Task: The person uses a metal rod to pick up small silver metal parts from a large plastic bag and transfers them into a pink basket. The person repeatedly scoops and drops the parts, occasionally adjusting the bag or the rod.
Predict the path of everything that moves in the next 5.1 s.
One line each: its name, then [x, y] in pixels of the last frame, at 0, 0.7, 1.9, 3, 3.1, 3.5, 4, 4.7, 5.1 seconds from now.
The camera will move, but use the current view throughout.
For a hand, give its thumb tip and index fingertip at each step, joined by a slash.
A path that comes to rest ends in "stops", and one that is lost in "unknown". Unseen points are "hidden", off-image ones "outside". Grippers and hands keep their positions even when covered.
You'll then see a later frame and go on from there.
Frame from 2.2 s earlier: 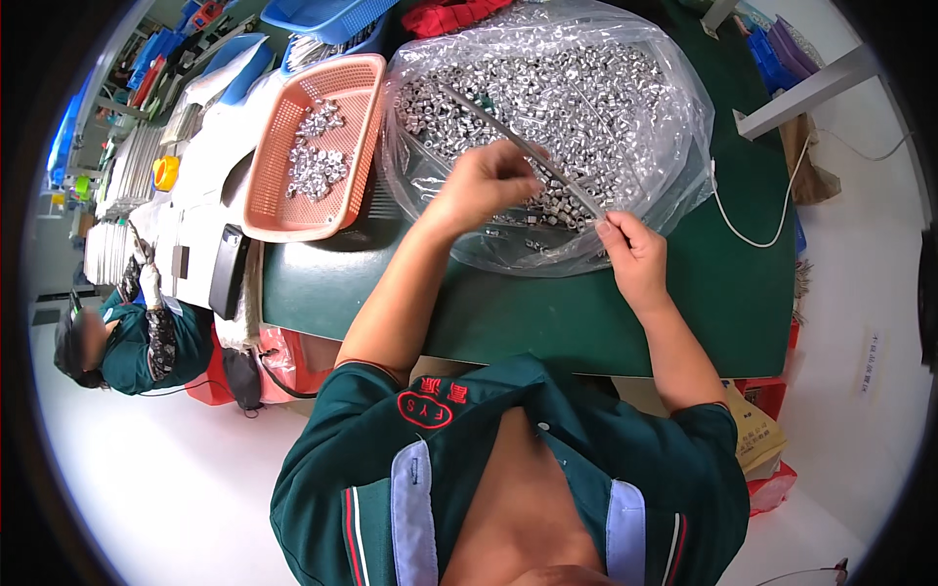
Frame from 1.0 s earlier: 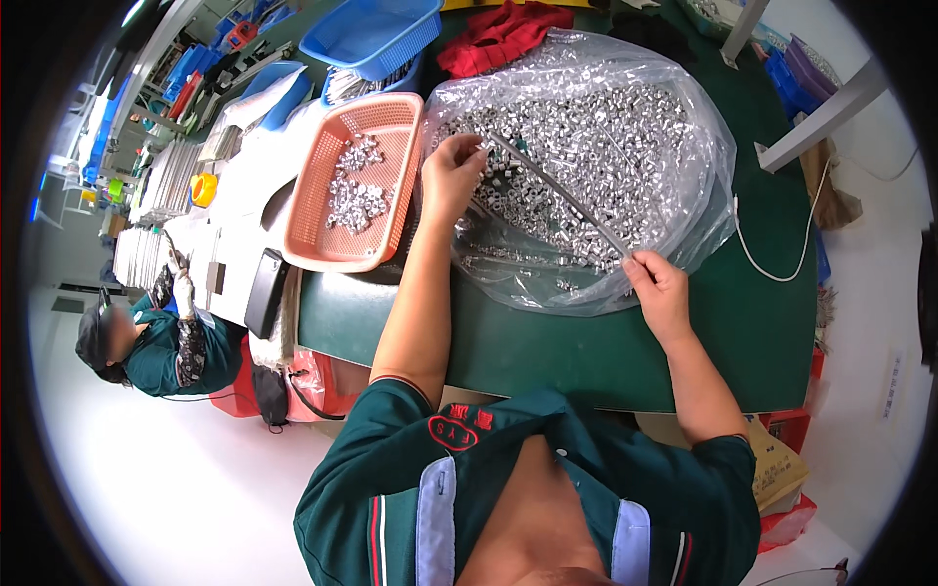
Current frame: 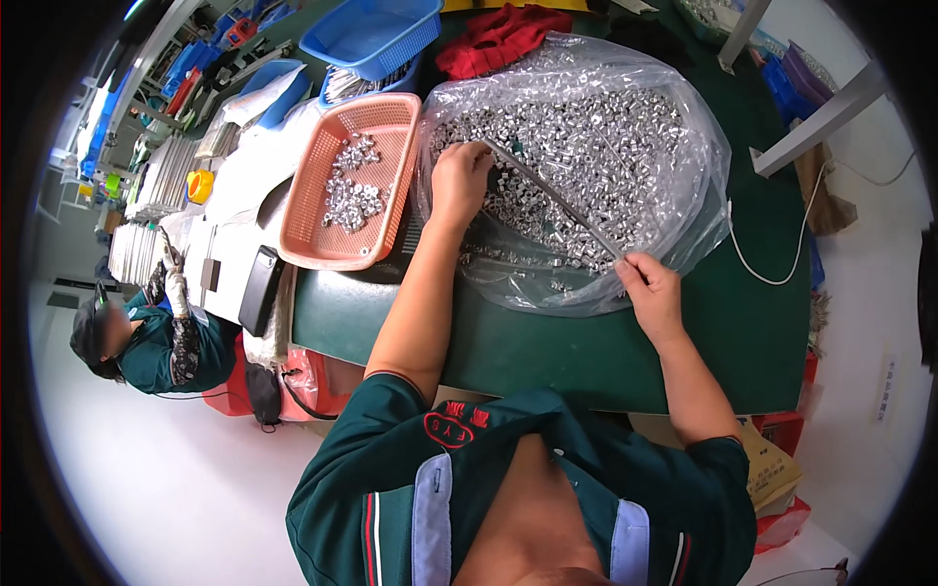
left hand: [489, 156]/[484, 151] [467, 146]/[477, 145] [478, 175]/[469, 165] [462, 151]/[470, 141] [466, 154]/[474, 145] [475, 166]/[479, 155] [488, 155]/[494, 146] [471, 147]/[473, 132] [477, 145]/[478, 132]

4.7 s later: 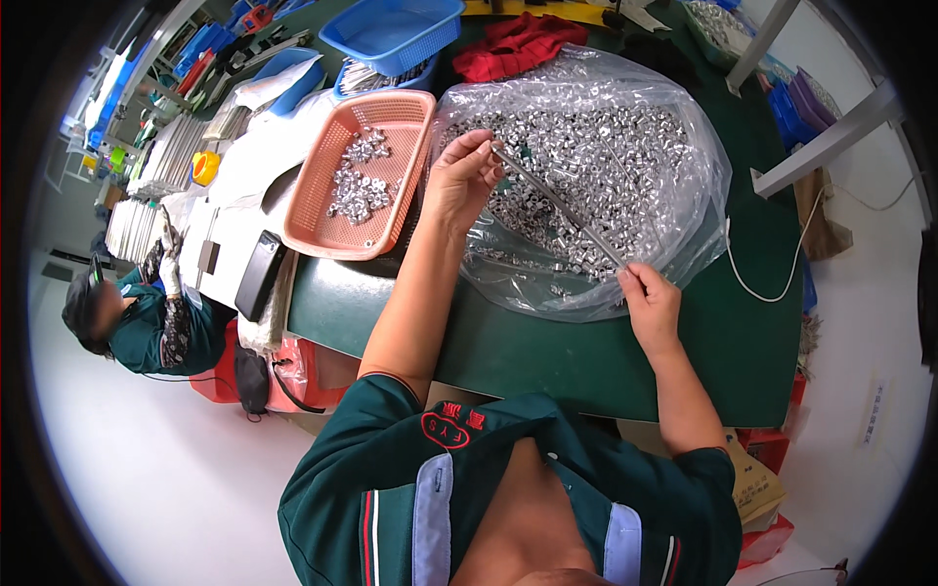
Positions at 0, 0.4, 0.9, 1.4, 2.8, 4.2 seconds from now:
long thin metal rod: [560, 205] [562, 207] [567, 202] [571, 196] [555, 206] [575, 194]
left hand: [482, 147]/[485, 133] [488, 146]/[490, 134] [554, 198]/[558, 165] [471, 183]/[466, 168] [475, 139]/[488, 138] [482, 153]/[477, 145]

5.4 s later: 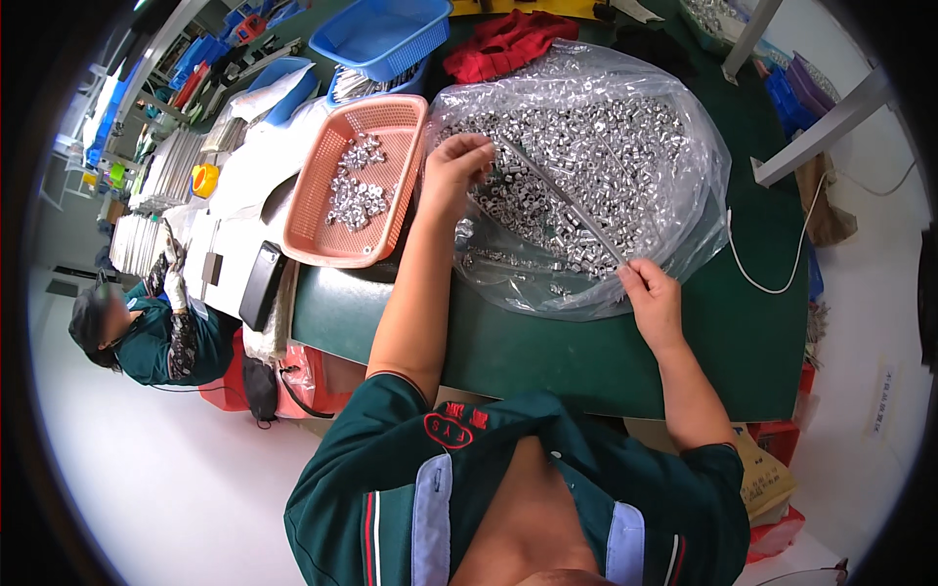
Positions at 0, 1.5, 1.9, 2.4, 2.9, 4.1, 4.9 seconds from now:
left hand: [486, 148]/[486, 142] [473, 150]/[481, 149] [473, 151]/[484, 152] [475, 144]/[485, 152] [529, 168]/[543, 165] [492, 189]/[492, 179] [458, 142]/[474, 146]

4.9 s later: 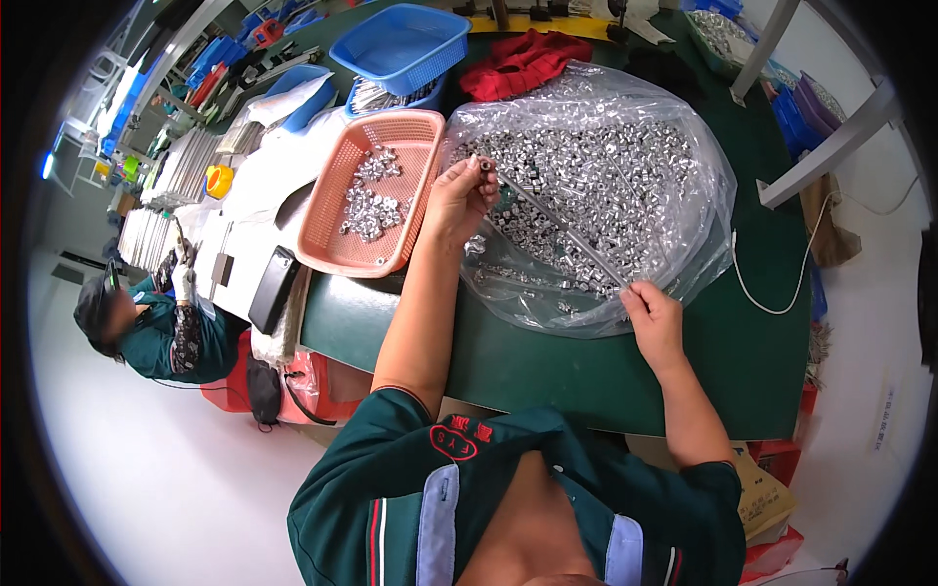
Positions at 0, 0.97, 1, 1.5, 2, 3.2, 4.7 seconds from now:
left hand: [472, 160]/[489, 164] [522, 184]/[524, 189] [534, 192]/[535, 195] [500, 190]/[499, 174] [490, 166]/[494, 159] [483, 178]/[494, 182] [537, 183]/[525, 157]

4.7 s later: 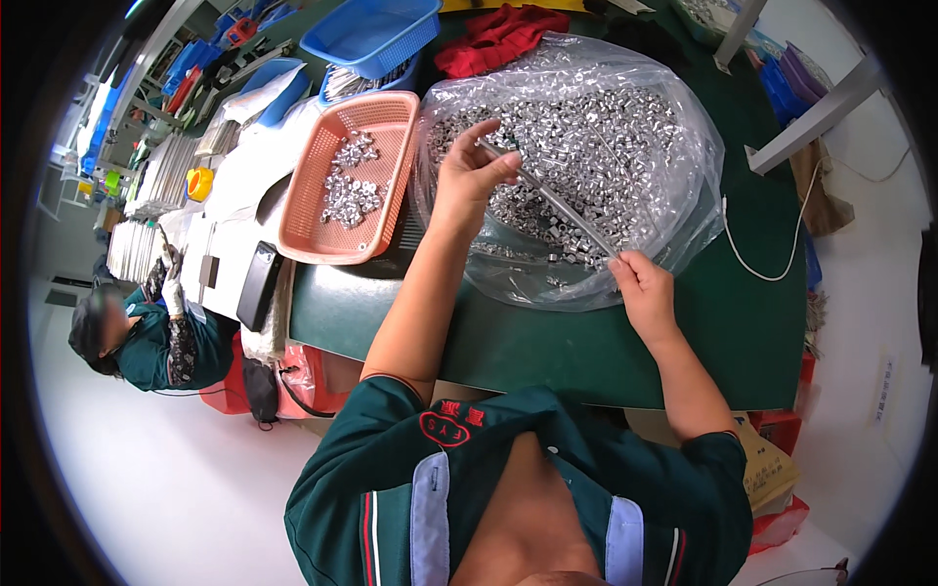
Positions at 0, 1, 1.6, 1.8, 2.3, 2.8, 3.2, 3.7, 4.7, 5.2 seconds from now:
left hand: [516, 156]/[503, 130] [481, 166]/[479, 156] [472, 141]/[475, 136] [449, 136]/[459, 129] [457, 136]/[476, 133] [470, 135]/[476, 131] [462, 133]/[471, 128] [480, 136]/[487, 132] [467, 135]/[483, 133] [466, 136]/[480, 139]

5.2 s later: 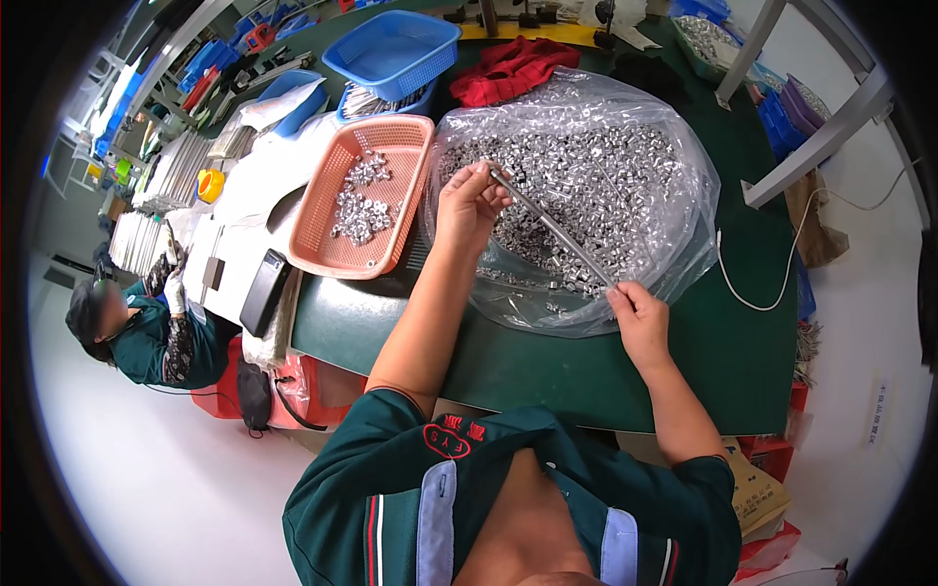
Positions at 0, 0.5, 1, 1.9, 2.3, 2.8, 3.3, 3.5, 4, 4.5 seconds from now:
left hand: [478, 164]/[491, 168] [489, 165]/[501, 182] [491, 179]/[485, 168] [487, 186]/[487, 177] [472, 166]/[482, 154] [485, 171]/[497, 162] [436, 152]/[477, 149] [443, 150]/[481, 143] [470, 159]/[494, 139] [483, 164]/[499, 155]

